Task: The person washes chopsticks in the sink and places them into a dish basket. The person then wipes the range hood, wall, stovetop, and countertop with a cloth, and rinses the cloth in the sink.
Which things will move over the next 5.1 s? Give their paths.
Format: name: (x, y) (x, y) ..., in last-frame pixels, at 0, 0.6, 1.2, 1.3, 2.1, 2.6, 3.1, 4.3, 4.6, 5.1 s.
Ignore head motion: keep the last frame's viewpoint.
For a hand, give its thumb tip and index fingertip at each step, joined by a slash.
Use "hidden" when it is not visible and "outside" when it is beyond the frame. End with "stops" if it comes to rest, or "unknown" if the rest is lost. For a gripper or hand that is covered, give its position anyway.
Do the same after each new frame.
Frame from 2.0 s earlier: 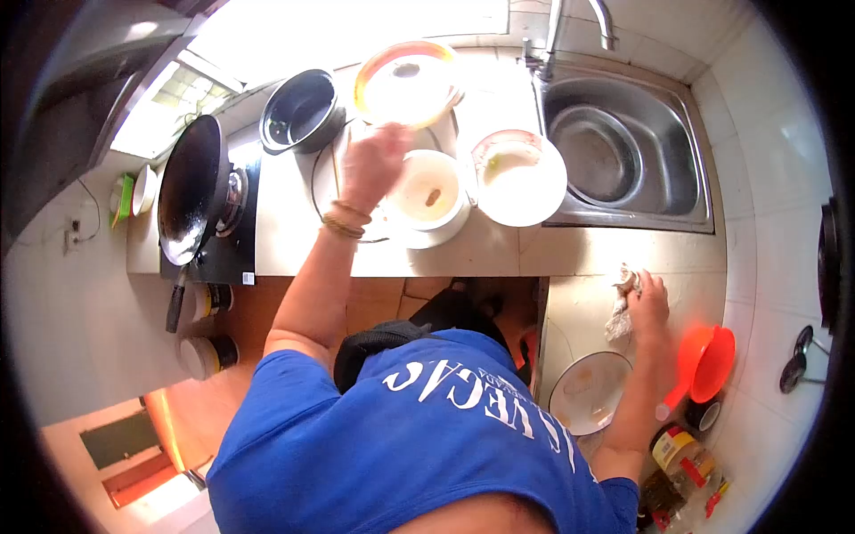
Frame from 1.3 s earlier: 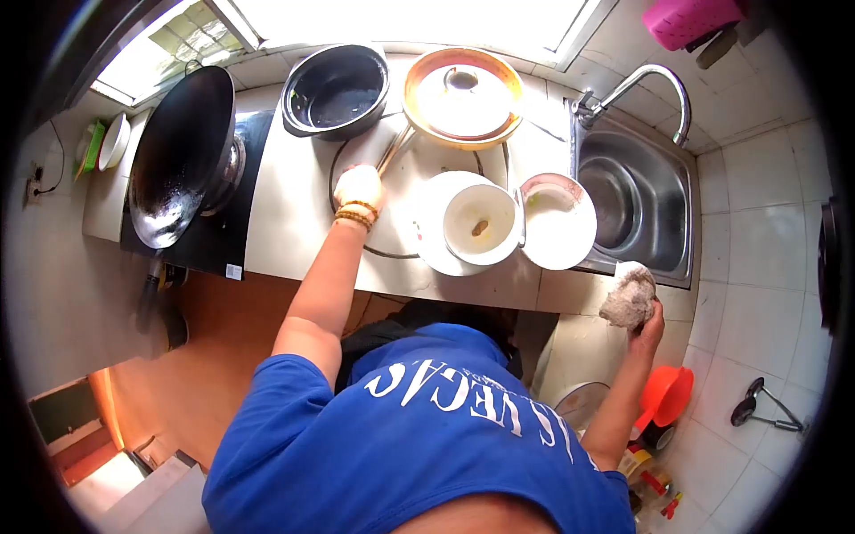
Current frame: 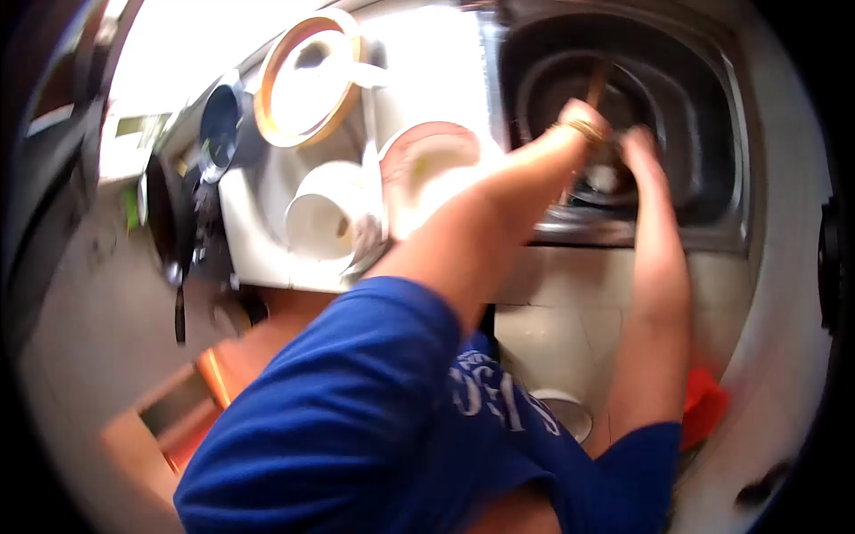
bunch of chopsticks: (588, 113) (603, 117) (578, 139) (578, 136) (581, 175) (585, 188) (569, 176) (582, 159) (555, 154) (539, 124)
small white dishcloth: (604, 174) (621, 135) (623, 127) (618, 143) (623, 119) (615, 133) (639, 121) (624, 150) (626, 131) (627, 141)
left hand: (599, 141)/(593, 140) (605, 138)/(610, 141) (603, 139)/(602, 145) (595, 133)/(596, 139) (609, 162)/(593, 180) (622, 160)/(617, 170) (607, 170)/(583, 187) (610, 160)/(601, 169) (577, 167)/(567, 169) (584, 121)/(561, 136)
right hand: (617, 140)/(620, 143) (648, 125)/(643, 127) (624, 120)/(631, 125) (620, 123)/(630, 130) (639, 96)/(632, 107) (636, 150)/(627, 141) (644, 86)/(641, 90) (606, 127)/(604, 124) (633, 113)/(626, 108) (634, 116)/(640, 119)

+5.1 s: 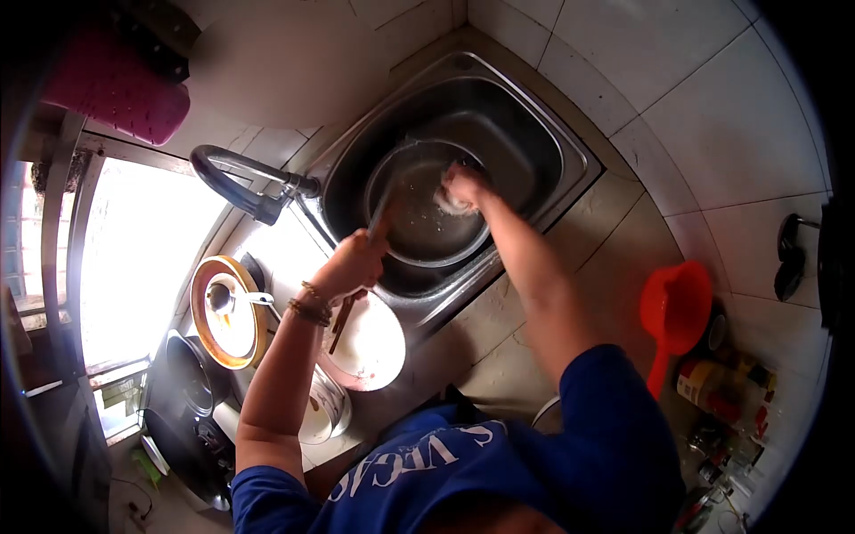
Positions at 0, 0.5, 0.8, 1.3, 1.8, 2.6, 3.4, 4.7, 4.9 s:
bunch of chopsticks: (363, 264) (413, 158) (407, 163) (443, 176) (418, 164) hidden hidden (428, 128) (425, 139)
small white dishcloth: (454, 195) (411, 214) stops
chrome gooseneck faucet: (202, 158) (202, 158) (202, 158) (202, 158) (202, 158) (229, 110) (239, 102) stops
left hand: (388, 237)/(382, 259) (441, 181)/(435, 158) (390, 150)/(411, 153) (425, 149)/(439, 165) (404, 154)/(409, 148) (266, 137)/(268, 137) (391, 151)/(402, 148) (428, 139)/(420, 143) (427, 155)/(415, 166)
right hand: (444, 174)/(452, 169) (395, 152)/(403, 152) (402, 176)/(406, 162) (444, 143)/(436, 154) (392, 161)/(391, 156) (401, 183)/(397, 169) (409, 163)/(404, 147) (454, 67)/(447, 94) (494, 76)/(474, 108)

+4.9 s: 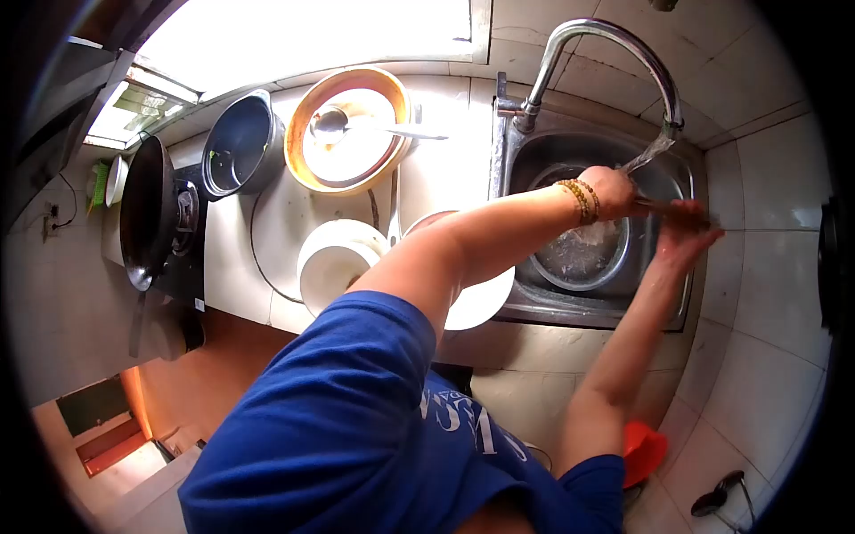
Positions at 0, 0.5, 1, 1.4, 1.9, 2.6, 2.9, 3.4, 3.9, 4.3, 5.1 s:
bunch of chopsticks: (648, 204) (652, 221) (621, 184) (601, 174) (605, 278) (607, 335) (505, 376) (166, 403) (138, 409) (100, 357) (75, 213)
left hand: (645, 217)/(622, 208) (637, 235)/(640, 207) (598, 176)/(598, 153) (509, 83)/(497, 83) (516, 92)/(509, 88) (372, 254)/(393, 242) (313, 369)/(341, 360) (147, 419)/(157, 416) (119, 430)/(119, 420) (82, 375)/(83, 369) (57, 257)/(57, 247)
right hand: (715, 226)/(691, 227) (644, 227)/(626, 186) (622, 195)/(600, 172) (615, 153)/(610, 172) (606, 291)/(609, 300) (614, 349)/(611, 357) (490, 387)/(490, 387) (196, 403)/(196, 396) (148, 402)/(146, 394) (109, 350)/(107, 345) (77, 214)/(78, 210)

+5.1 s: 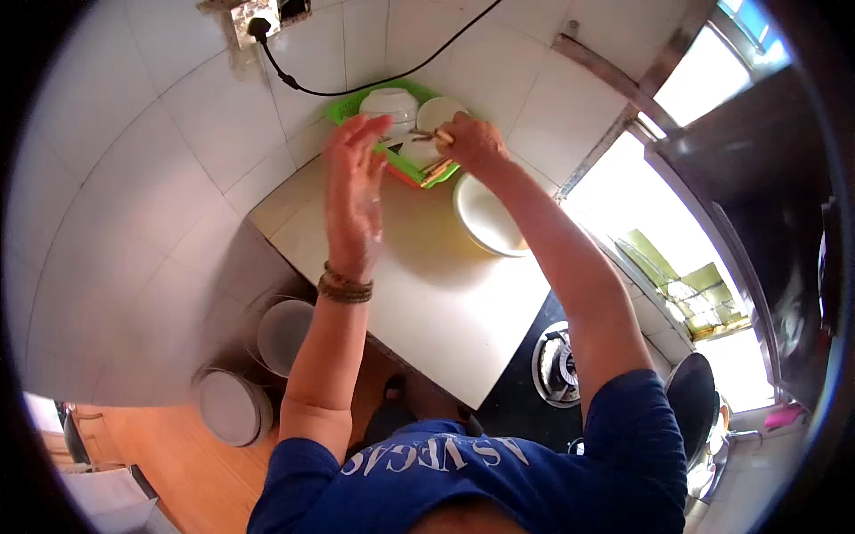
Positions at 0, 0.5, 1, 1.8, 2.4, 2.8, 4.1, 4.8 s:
bunch of chopsticks: (436, 136) (430, 152) (435, 162) stops
left hand: (334, 156)/(370, 127) (338, 175)/(354, 172) (396, 140)/(396, 141) (564, 442)/(569, 434) outside outside (690, 533)/outside outside
right hand: (438, 148)/(443, 143) (444, 148)/(444, 141) (462, 153)/(454, 145) (518, 532)/(530, 521) outside outside outside unknown

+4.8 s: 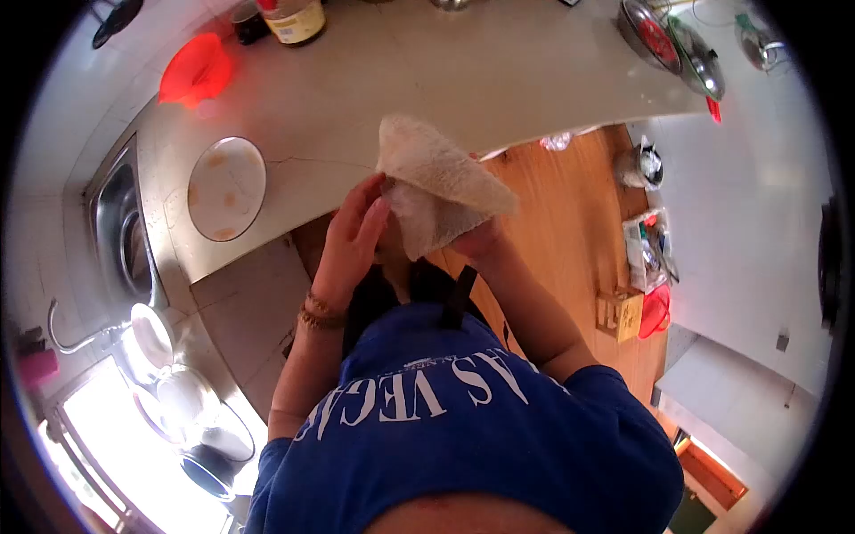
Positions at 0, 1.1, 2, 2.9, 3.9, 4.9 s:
beige wiping cloth: (438, 187) (384, 330) hidden hidden hidden hidden
left hand: (384, 205)/(386, 185) (360, 340)/(368, 328) outside outside outside outside
right hand: (475, 165)/(432, 158) (391, 294)/(380, 293) unknown

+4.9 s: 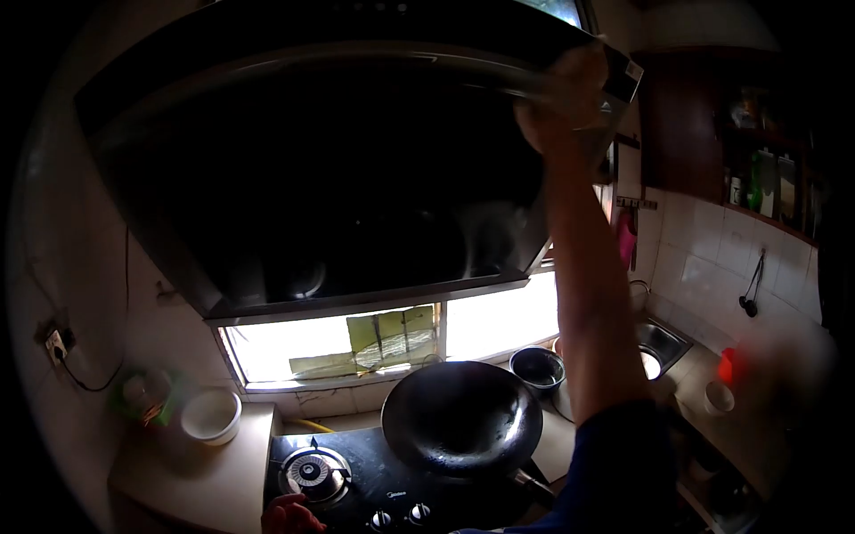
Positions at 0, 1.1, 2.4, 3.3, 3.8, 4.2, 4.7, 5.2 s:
beige wiping cloth: (572, 91) (564, 104) (232, 52) (154, 195) (222, 319) (236, 274) (298, 171) (515, 236)
left hand: (278, 509)/(302, 499) (228, 515)/(271, 495) (152, 519)/(181, 501) outside outside/(193, 526) (152, 531)/(179, 509) (196, 510)/(231, 486) (211, 513)/(243, 491)
right hand: (536, 85)/(563, 60) (542, 91)/(557, 82) (221, 85)/(204, 61) (120, 171)/(129, 144) (211, 311)/(209, 301) (220, 276)/(232, 245) (274, 180)/(270, 157) (505, 211)/(519, 202)

